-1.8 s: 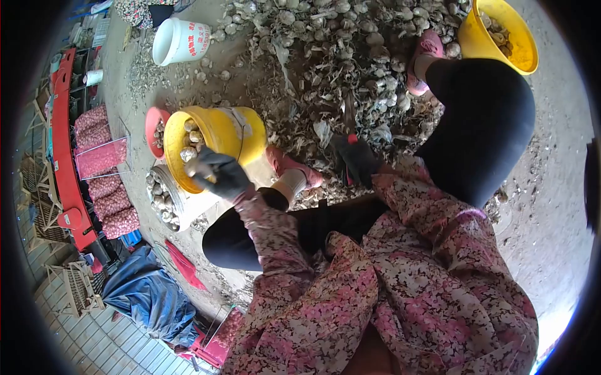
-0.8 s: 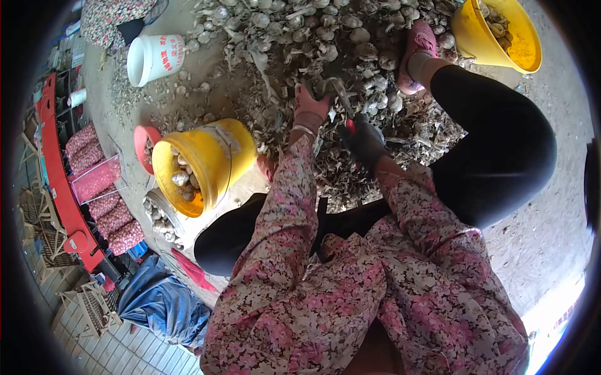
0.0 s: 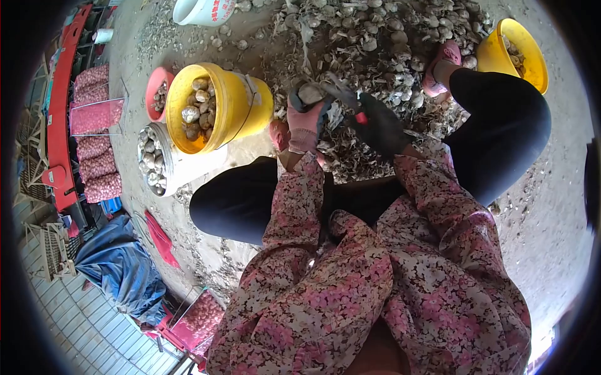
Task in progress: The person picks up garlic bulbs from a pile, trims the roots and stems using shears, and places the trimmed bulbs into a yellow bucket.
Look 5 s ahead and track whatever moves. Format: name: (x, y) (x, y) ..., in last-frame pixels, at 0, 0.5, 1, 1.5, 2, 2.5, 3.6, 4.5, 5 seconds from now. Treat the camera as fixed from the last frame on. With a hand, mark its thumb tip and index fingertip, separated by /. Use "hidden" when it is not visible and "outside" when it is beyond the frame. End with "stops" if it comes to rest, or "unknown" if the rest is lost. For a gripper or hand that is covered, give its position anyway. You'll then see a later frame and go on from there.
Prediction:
red-handled shears: (353, 108) (356, 119) (359, 127) (373, 110) (373, 97) (354, 106) (352, 116) (361, 112) (376, 90)
garlic bulb: (310, 94) (329, 106) (260, 97) hidden hidden hidden hidden hidden hidden
garlic bulb: hidden hidden hidden hidden (348, 50) (328, 87) (321, 95) (204, 90) hidden
left hand: (324, 100)/(306, 84) (340, 117)/(326, 96) (280, 102)/(266, 88) (380, 38)/(378, 30) (352, 56)/(345, 51) (340, 102)/(324, 72) (320, 104)/(322, 95) (274, 59)/(278, 51) (353, 44)/(347, 39)
right hand: (353, 118)/(362, 100) (361, 130)/(367, 120) (352, 133)/(356, 131) (359, 104)/(355, 113) (363, 100)/(368, 99) (359, 121)/(367, 96) (345, 126)/(350, 120) (345, 111)/(346, 120) (362, 89)/(363, 95)

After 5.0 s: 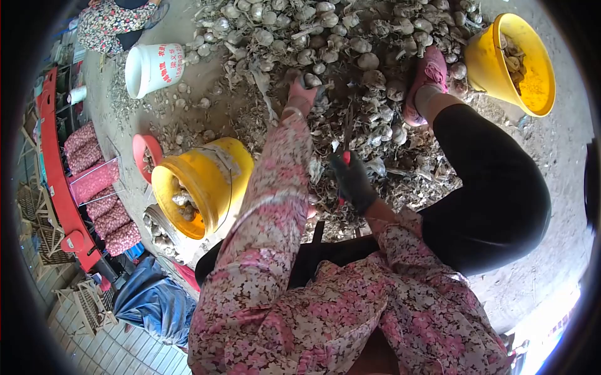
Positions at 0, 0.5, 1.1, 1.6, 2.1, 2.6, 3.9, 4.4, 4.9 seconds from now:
red-handled shears: (347, 153) (324, 184) (327, 207) (342, 188) (342, 167) (322, 161) (332, 201) (340, 175) (336, 158)
garlic bulb: (310, 81) (293, 169) (262, 203) (207, 227) hidden hidden hidden hidden hidden
garlic bulb: hidden hidden hidden hidden hidden (279, 142) (270, 209) hidden hidden
left hand: (315, 84)/(308, 76) (302, 181)/(289, 160) (257, 213)/(259, 201) (208, 234)/(207, 209) (294, 76)/(284, 71) (287, 150)/(279, 133) (258, 218)/(261, 206) (296, 81)/(290, 62) (307, 92)/(296, 80)
right hand: (331, 157)/(334, 160) (329, 198)/(335, 177) (317, 220)/(327, 207) (325, 191)/(328, 204) (325, 165)/(326, 173) (319, 173)/(329, 150) (316, 213)/(321, 214) (324, 175)/(324, 185) (324, 165)/(330, 163)

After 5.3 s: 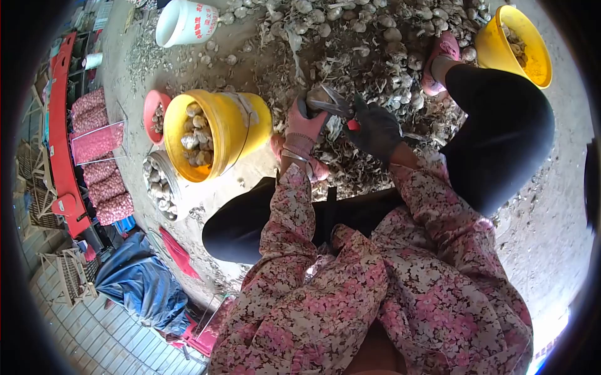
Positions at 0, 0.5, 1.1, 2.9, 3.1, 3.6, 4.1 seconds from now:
red-handled shears: (347, 114) (357, 131) (346, 135) (342, 118) (360, 120) (357, 123) (340, 131)
garlic bulb: (316, 98) (317, 123) (313, 114) hidden hidden hidden hidden
garlic bulb: hidden hidden hidden (310, 89) (297, 104) (315, 127) (297, 120)
left hand: (329, 111)/(310, 89) (319, 131)/(309, 114) (304, 112)/(318, 107) (323, 107)/(320, 86) (313, 119)/(310, 110) (307, 133)/(316, 128) (312, 123)/(287, 109)
right hand: (351, 129)/(361, 104) (359, 140)/(362, 132) (335, 145)/(341, 131) (334, 121)/(344, 121) (338, 124)/(342, 137) (332, 126)/(333, 131) (348, 140)/(352, 120)

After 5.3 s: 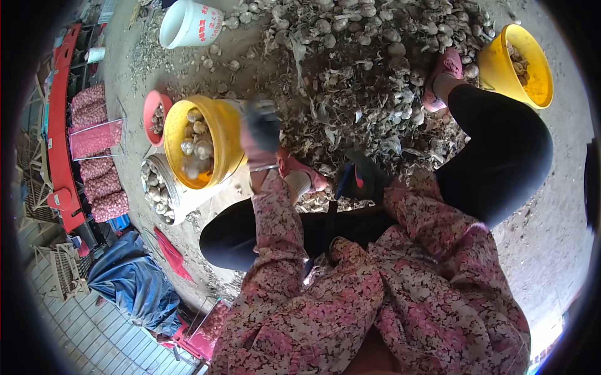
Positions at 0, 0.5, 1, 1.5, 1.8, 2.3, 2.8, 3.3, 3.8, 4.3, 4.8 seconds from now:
red-handled shears: (355, 171) (357, 133) (356, 111) (350, 146) (358, 145) (351, 151) (366, 138) (344, 141) (362, 135) (363, 127) (366, 103)
garlic bulb: hidden hidden (320, 84) (322, 131) (314, 130) (301, 125) (308, 131) (316, 147) (198, 143) hidden hidden
left hand: (258, 114)/(258, 105) (331, 50)/(318, 37) (330, 93)/(321, 76) (331, 143)/(316, 121) (324, 140)/(320, 128) (299, 134)/(311, 127) (309, 132)/(317, 122) (319, 144)/(321, 136) (203, 143)/(185, 138) (322, 29)/(310, 20) (334, 58)/(328, 50)
right hand: (349, 149)/(344, 165) (341, 130)/(339, 139) (358, 120)/(368, 101) (357, 159)/(358, 142) (355, 153)/(360, 151) (340, 162)/(348, 148) (347, 144)/(352, 154) (331, 149)/(335, 154) (347, 136)/(348, 144) (349, 124)/(346, 134) (356, 111)/(369, 99)

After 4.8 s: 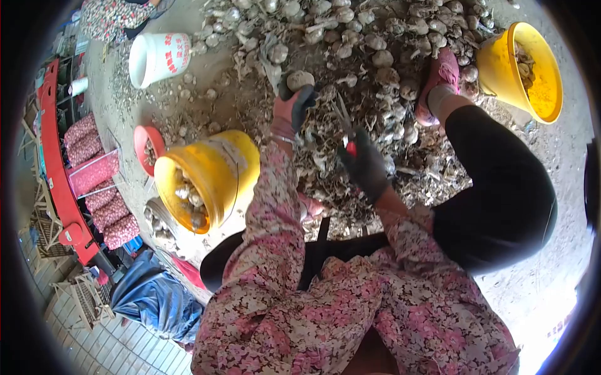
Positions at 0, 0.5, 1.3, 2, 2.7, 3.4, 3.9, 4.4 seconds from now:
red-handled shears: (349, 139) (339, 188) (337, 195) (325, 211) (340, 177) (340, 158) (329, 192) (342, 194)
garlic bulb: (300, 82) (307, 183) (288, 188) (301, 213) hidden hidden hidden hidden
garlic bulb: hidden hidden hidden hidden hidden (277, 82) (301, 168) (311, 193)
left hand: (309, 89)/(302, 77) (322, 192)/(301, 170) (283, 201)/(287, 183) (295, 219)/(307, 203) (228, 110)/(212, 97) (283, 96)/(286, 90) (307, 184)/(289, 159) (321, 211)/(305, 182)
right hand: (339, 151)/(353, 133) (348, 199)/(350, 183) (326, 211)/(332, 195) (310, 216)/(311, 219) (324, 181)/(326, 189) (328, 167)/(338, 156) (335, 204)/(340, 172) (351, 201)/(351, 190)

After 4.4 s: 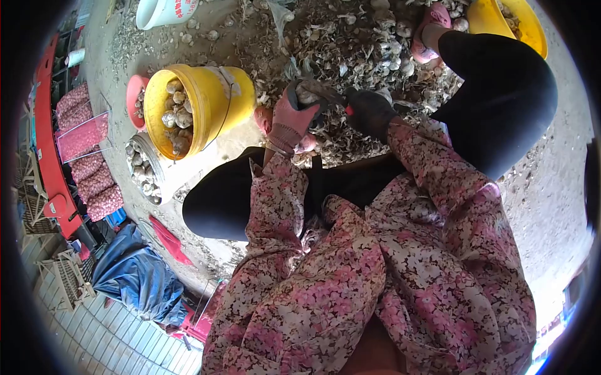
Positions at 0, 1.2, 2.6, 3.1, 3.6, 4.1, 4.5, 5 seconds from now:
red-handled shears: (341, 102) (341, 91) (325, 72) (339, 98) (332, 104) (344, 91) (347, 93) (334, 115)
garlic bulb: (309, 92) (171, 110) hidden hidden hidden hidden hidden hidden
garlic bulb: hidden hidden (289, 61) (304, 91) (270, 74) (298, 96) (241, 99) hidden
left hand: (320, 108)/(303, 78) (209, 75)/(219, 63) (308, 69)/(279, 50) (317, 102)/(298, 82) (276, 84)/(279, 77) (298, 107)/(296, 92) (238, 104)/(244, 92) (274, 35)/(265, 33)
right hand: (350, 110)/(351, 99) (326, 97)/(330, 107) (333, 86)/(336, 53) (349, 107)/(350, 100) (322, 113)/(330, 108) (323, 90)/(319, 104) (324, 98)/(328, 107) (325, 111)/(321, 124)

